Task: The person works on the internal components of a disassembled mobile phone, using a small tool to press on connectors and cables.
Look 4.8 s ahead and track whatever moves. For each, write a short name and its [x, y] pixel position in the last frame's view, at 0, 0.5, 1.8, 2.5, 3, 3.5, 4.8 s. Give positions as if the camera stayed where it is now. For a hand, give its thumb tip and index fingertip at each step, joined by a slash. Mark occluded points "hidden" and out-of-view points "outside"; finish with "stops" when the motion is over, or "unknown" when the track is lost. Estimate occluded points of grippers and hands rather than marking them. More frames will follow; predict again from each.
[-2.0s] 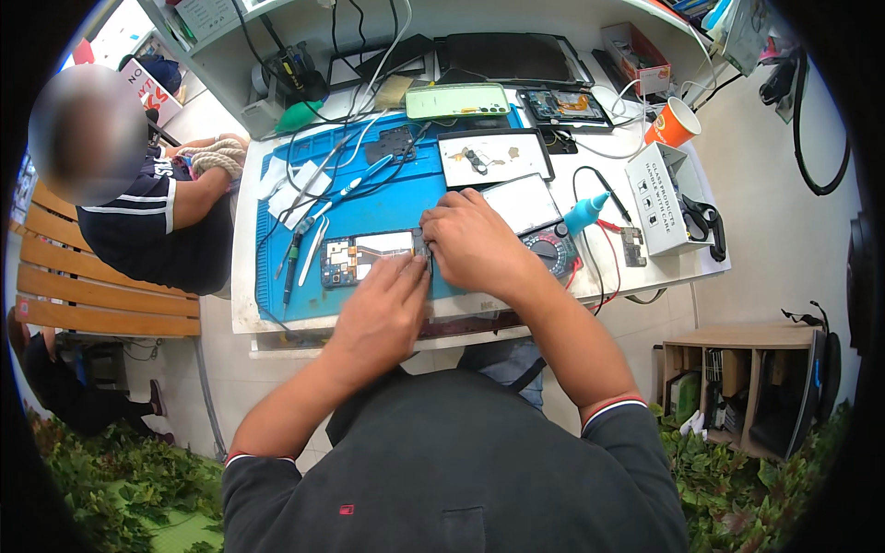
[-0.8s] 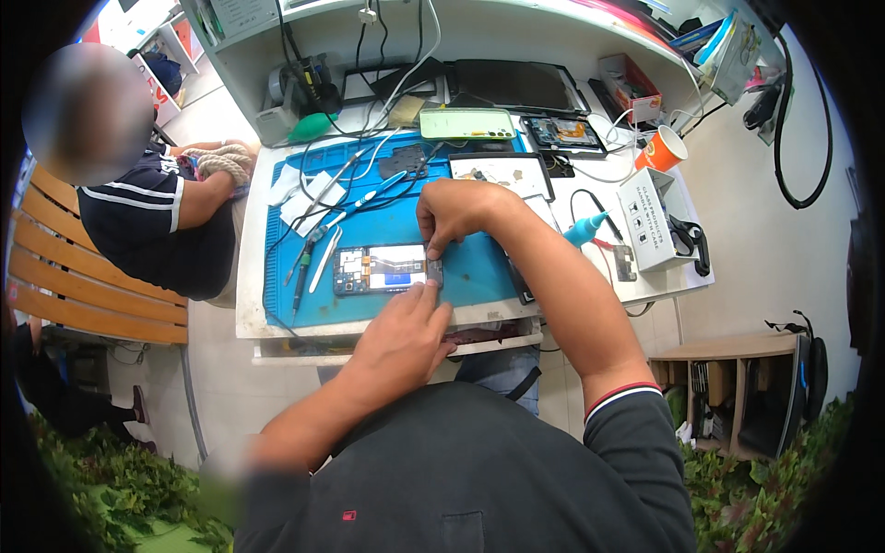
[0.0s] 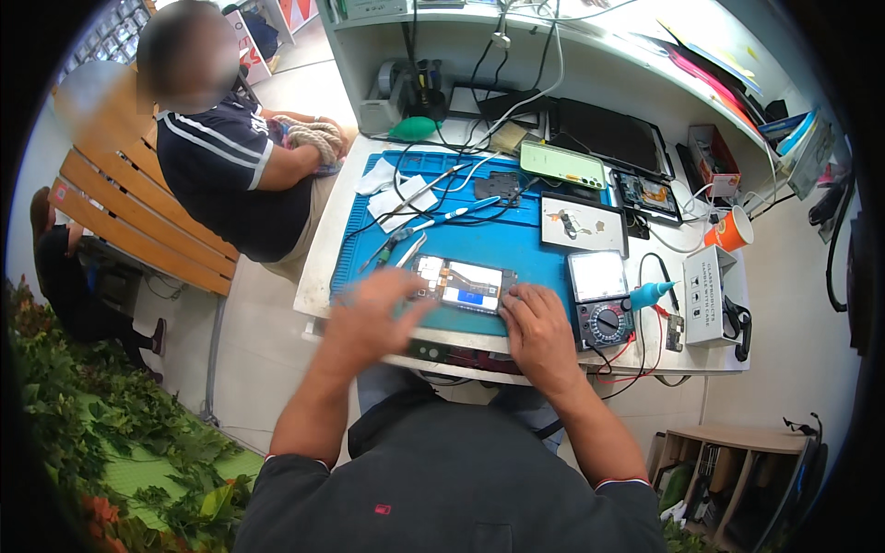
green and black precision screwdriver: [382, 257] [375, 245] [473, 174] [602, 190] [598, 194] [480, 214] [491, 221]
left hand: [433, 312]/[425, 293] [359, 273]/[363, 244] [481, 201]/[469, 180] [599, 212]/[600, 193] [596, 212]/[595, 190] [488, 218]/[461, 169] [503, 232]/[476, 184]
right hand: [506, 314]/[507, 301] [499, 323]/[499, 308] [490, 327]/[498, 326] [490, 325]/[496, 310] [488, 327]/[494, 310] [494, 323]/[501, 314] unknown

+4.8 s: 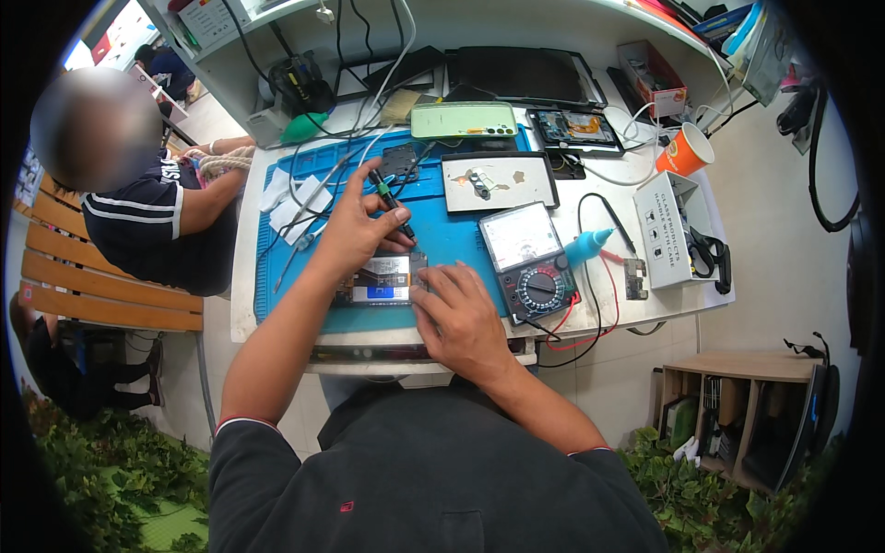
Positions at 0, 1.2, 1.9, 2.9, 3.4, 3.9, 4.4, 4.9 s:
green and black precision screwdriver: [391, 203] [408, 236] [420, 242] [418, 244] [383, 204] [410, 159] [502, 154] [514, 158]
left hand: [408, 211]/[375, 165] [421, 249]/[414, 204] [421, 248]/[434, 238] [411, 242]/[431, 227] [395, 226]/[418, 174] [430, 176]/[421, 162] [511, 170]/[506, 143] [522, 176]/[519, 150]

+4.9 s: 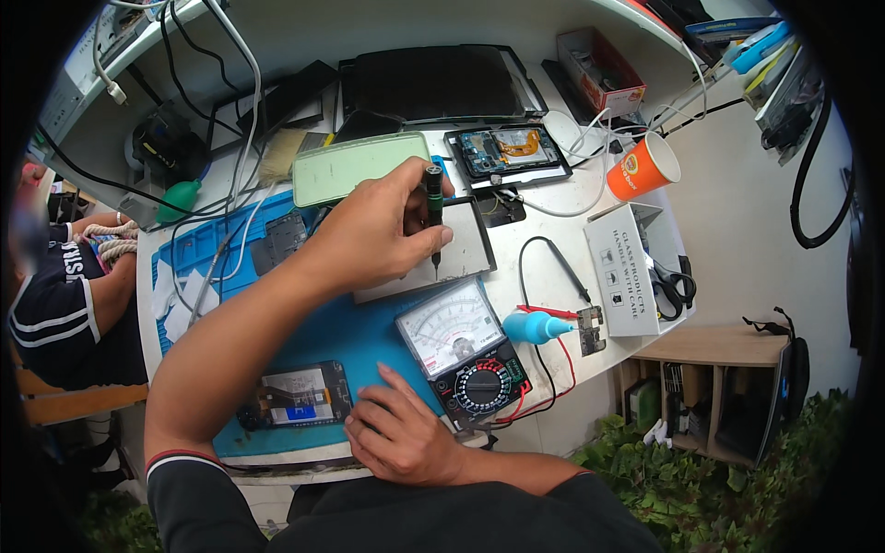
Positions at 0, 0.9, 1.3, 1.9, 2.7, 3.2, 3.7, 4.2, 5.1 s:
green and black precision screwdriver: [434, 210] [271, 254] [253, 272] [256, 271] [257, 285] [284, 336] [294, 339] stops
left hand: [447, 235]/[439, 198] [280, 252]/[276, 232] [273, 272]/[254, 255] [296, 288]/[264, 259] [289, 298]/[256, 270] [313, 359]/[246, 281] [322, 365]/[268, 291] stops
right hand: [354, 437]/[352, 424] [355, 420]/[360, 418] [356, 412]/[360, 411] [356, 409]/[361, 409] [356, 410]/[360, 409] [356, 408]/[360, 406] [357, 408]/[362, 398] stops

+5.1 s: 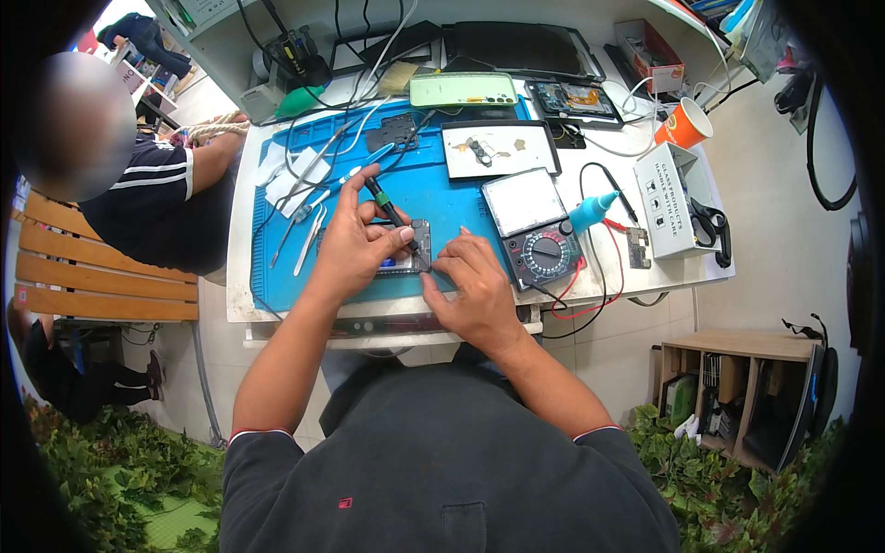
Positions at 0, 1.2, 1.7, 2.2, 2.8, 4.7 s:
green and black precision screwdriver: [389, 209] [394, 239] [392, 240] [393, 241] hidden hidden
left hand: [409, 230]/[374, 171] [407, 254]/[388, 200] [404, 254]/[385, 204] [409, 257]/[389, 203] [425, 278]/[434, 254] [423, 262]/[441, 250]

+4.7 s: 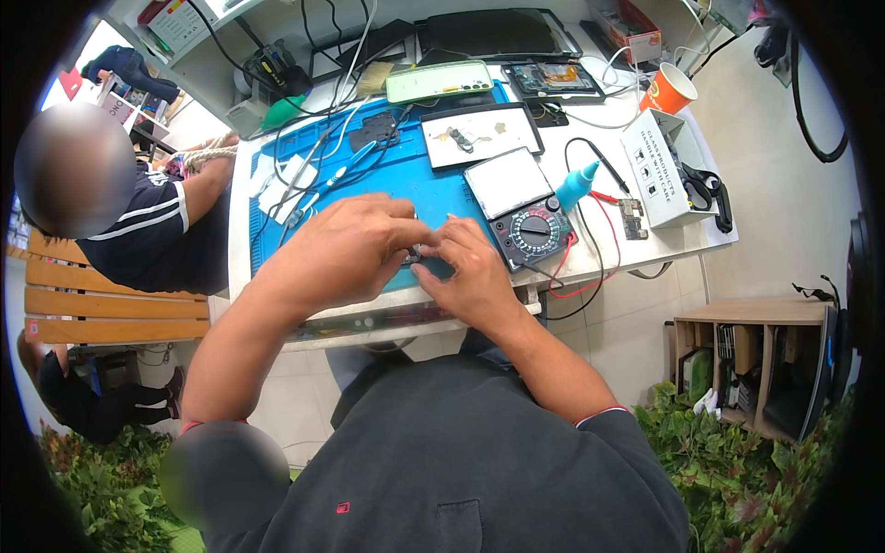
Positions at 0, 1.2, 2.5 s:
green and black precision screwdriver: hidden [356, 150] [359, 194]
left hand: [410, 252]/[427, 238] [376, 171]/[334, 112] [377, 207]/[335, 161]

